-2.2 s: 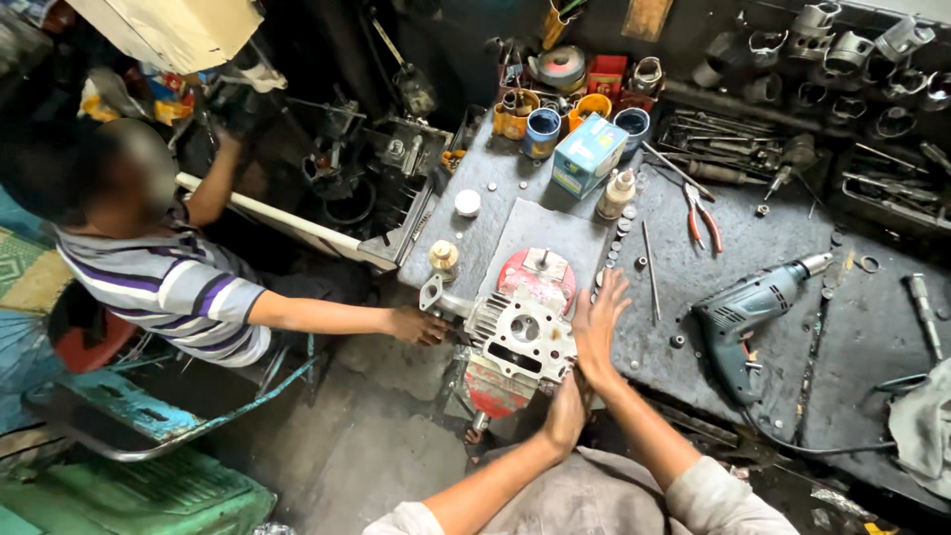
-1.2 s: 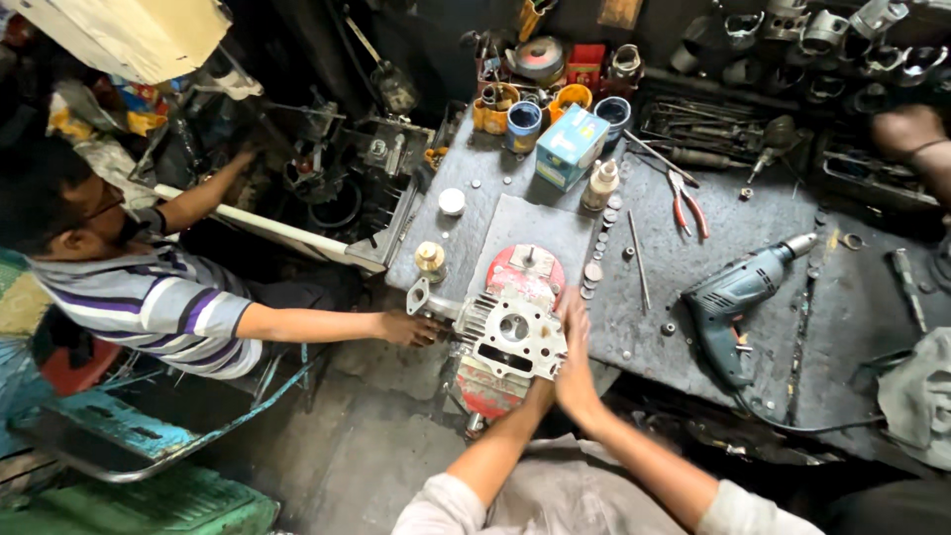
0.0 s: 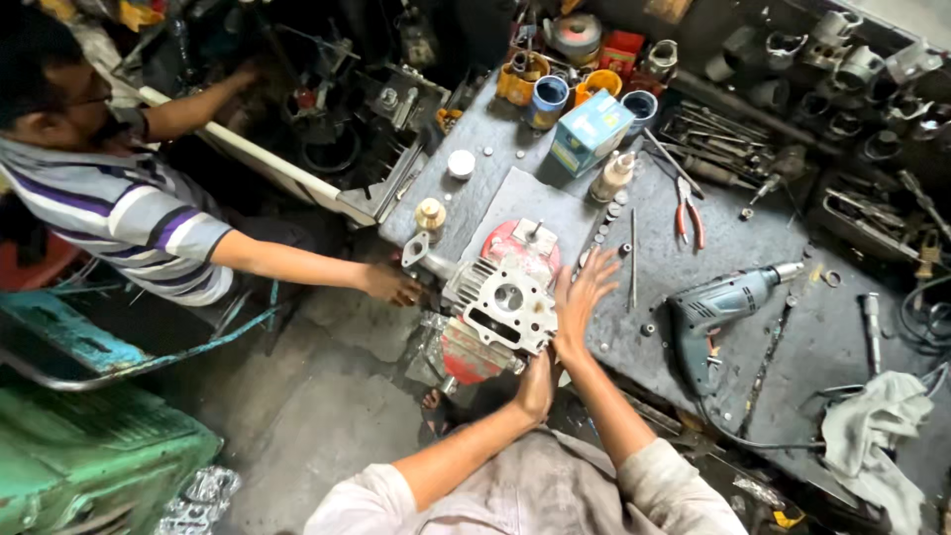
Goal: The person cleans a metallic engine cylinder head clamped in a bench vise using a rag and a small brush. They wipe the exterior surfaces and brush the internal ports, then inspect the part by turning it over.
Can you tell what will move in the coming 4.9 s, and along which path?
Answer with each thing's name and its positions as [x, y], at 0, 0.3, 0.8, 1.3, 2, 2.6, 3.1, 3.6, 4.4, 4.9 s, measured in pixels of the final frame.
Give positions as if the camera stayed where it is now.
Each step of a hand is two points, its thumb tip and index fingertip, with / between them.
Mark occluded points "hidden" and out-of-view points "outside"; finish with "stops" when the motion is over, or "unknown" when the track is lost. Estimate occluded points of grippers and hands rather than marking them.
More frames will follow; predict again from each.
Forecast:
left hand: [536, 341]/[555, 324] [531, 326]/[558, 310] [528, 362]/[535, 351] [502, 403]/[513, 406] [495, 430]/[488, 432] [545, 377]/[539, 363] [532, 364]/[541, 364] [522, 367]/[527, 364] [521, 373]/[529, 368] [527, 371]/[516, 348]
right hand: [565, 275]/[601, 254] [535, 322]/[564, 292] [553, 347]/[551, 334] [523, 372]/[525, 364] [533, 427]/[554, 437] [661, 192]/[651, 184] [622, 140]/[621, 126] [631, 133]/[618, 118] [623, 140]/[620, 120] [728, 142]/[625, 141]

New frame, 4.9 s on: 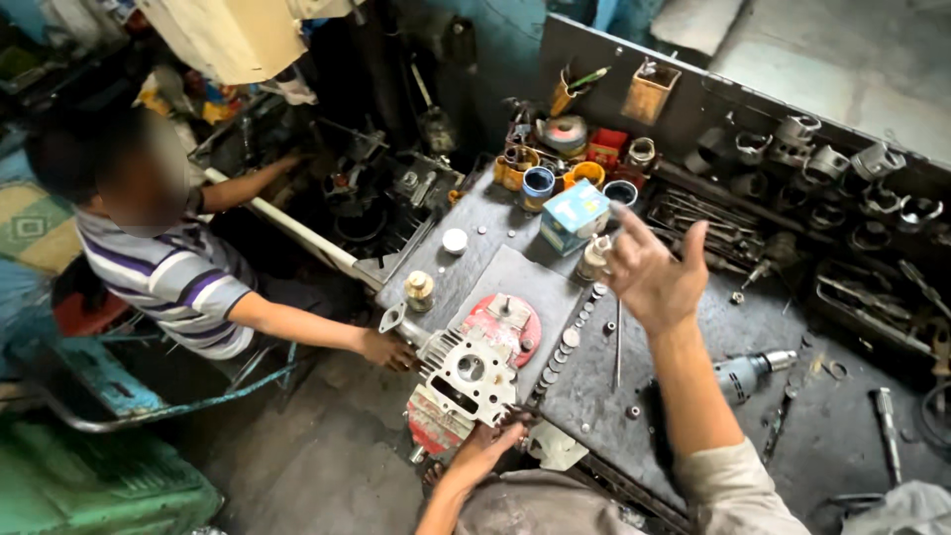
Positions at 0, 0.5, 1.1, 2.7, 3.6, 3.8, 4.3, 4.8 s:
left hand: [516, 430]/[510, 405] [527, 425]/[527, 413] [519, 422]/[531, 418] [501, 411]/[508, 405] [535, 400]/[545, 377] [519, 396]/[545, 383] [516, 402]/[540, 392] [508, 399]/[533, 389]
right hand: [709, 222]/[612, 213] [496, 411]/[488, 376] [505, 400]/[484, 362] [538, 353]/[521, 331] [545, 365]/[569, 341] [524, 376]/[559, 347] [535, 359]/[570, 336] [535, 369]/[561, 346]

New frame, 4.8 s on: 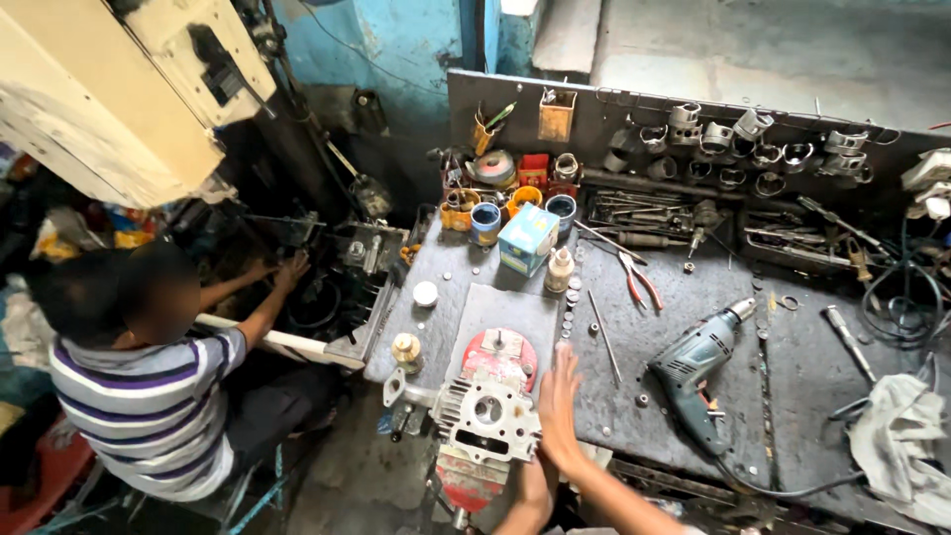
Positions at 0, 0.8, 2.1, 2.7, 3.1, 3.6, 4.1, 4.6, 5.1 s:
right hand: [540, 391]/[556, 360] [544, 381]/[567, 350] [538, 383]/[551, 349] [526, 403]/[546, 365] [524, 400]/[541, 364] [535, 382]/[558, 351] [540, 373]/[566, 342] [550, 388]/[573, 360] [532, 404]/[557, 369]

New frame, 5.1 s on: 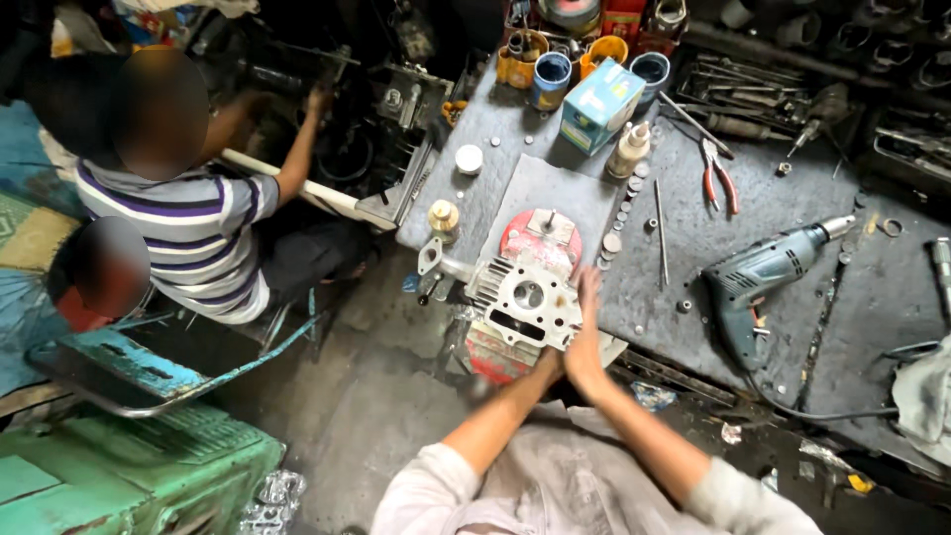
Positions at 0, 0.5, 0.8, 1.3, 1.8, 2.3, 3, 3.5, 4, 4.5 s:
right hand: [558, 295]/[591, 263] [545, 302]/[576, 267] [576, 273]/[604, 245] [562, 288]/[592, 257] [563, 307]/[583, 270] [562, 298]/[585, 264] [576, 281]/[606, 251] [564, 297]/[593, 264] [558, 306]/[583, 271] [557, 297]/[586, 259]

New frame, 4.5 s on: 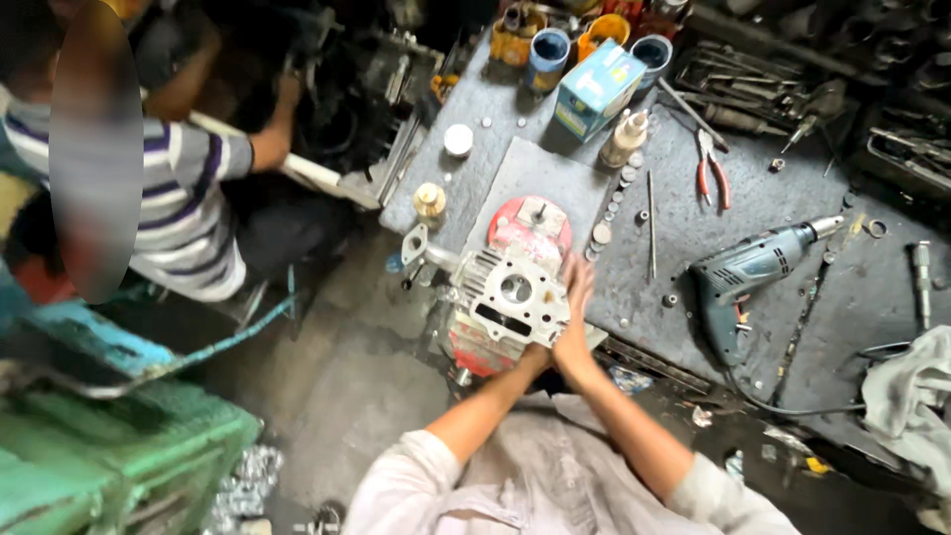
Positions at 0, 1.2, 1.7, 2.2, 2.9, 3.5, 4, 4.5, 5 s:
metal engine valve: [513, 287] [513, 287] [513, 287] [513, 287] [513, 287] [513, 287] [513, 287] [521, 284] [417, 276]
short black rubber tube: hidden hidden hidden hidden [554, 338] [588, 145] [562, 159] stops
left hand: [547, 304]/[563, 293] [561, 311]/[571, 303] [565, 298]/[573, 285] [551, 350]/[558, 343] [522, 379]/[527, 378] [512, 419]/[519, 419] [509, 317]/[514, 299] [513, 305]/[520, 280] [427, 287]/[430, 266]
right hand: [548, 287]/[580, 250] [559, 279]/[600, 244] [555, 290]/[587, 256] [582, 296]/[582, 273] [561, 358]/[566, 349] [635, 247]/[637, 232] [595, 291]/[561, 285] [584, 303]/[562, 293] [577, 307]/[557, 290]

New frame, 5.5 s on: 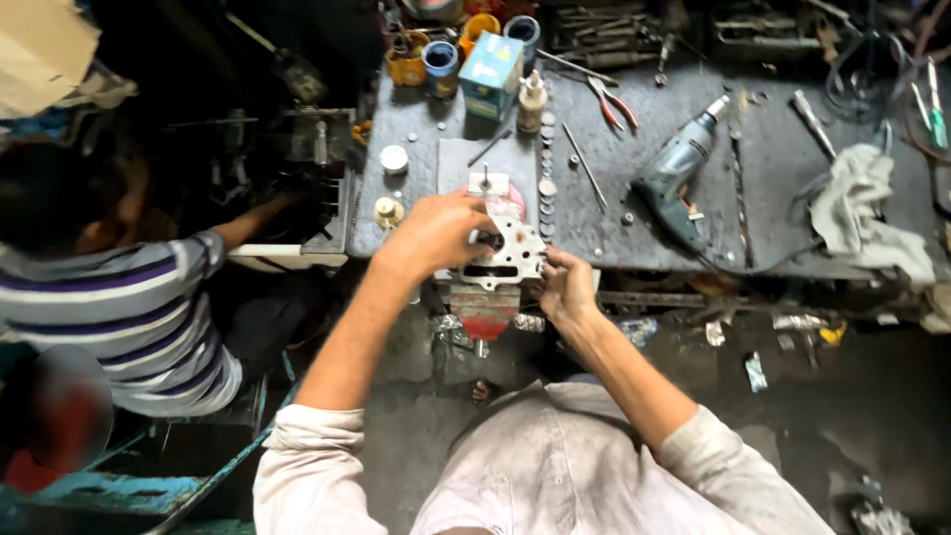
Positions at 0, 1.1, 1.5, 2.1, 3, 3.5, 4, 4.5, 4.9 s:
metal engine valve: [487, 239] [484, 238] [379, 223] [394, 403] outside outside outside outside outside
left hand: [486, 256]/[491, 234] [490, 259]/[494, 235] [389, 245]/[388, 212] [390, 415]/[396, 390] outside outside outside outside outside
right hand: [554, 255]/[536, 246] [548, 255]/[534, 249] [545, 263]/[535, 256] [563, 320]/[562, 319] [636, 423]/[629, 422] [655, 451]/[648, 448] outside outside outside/[657, 533]

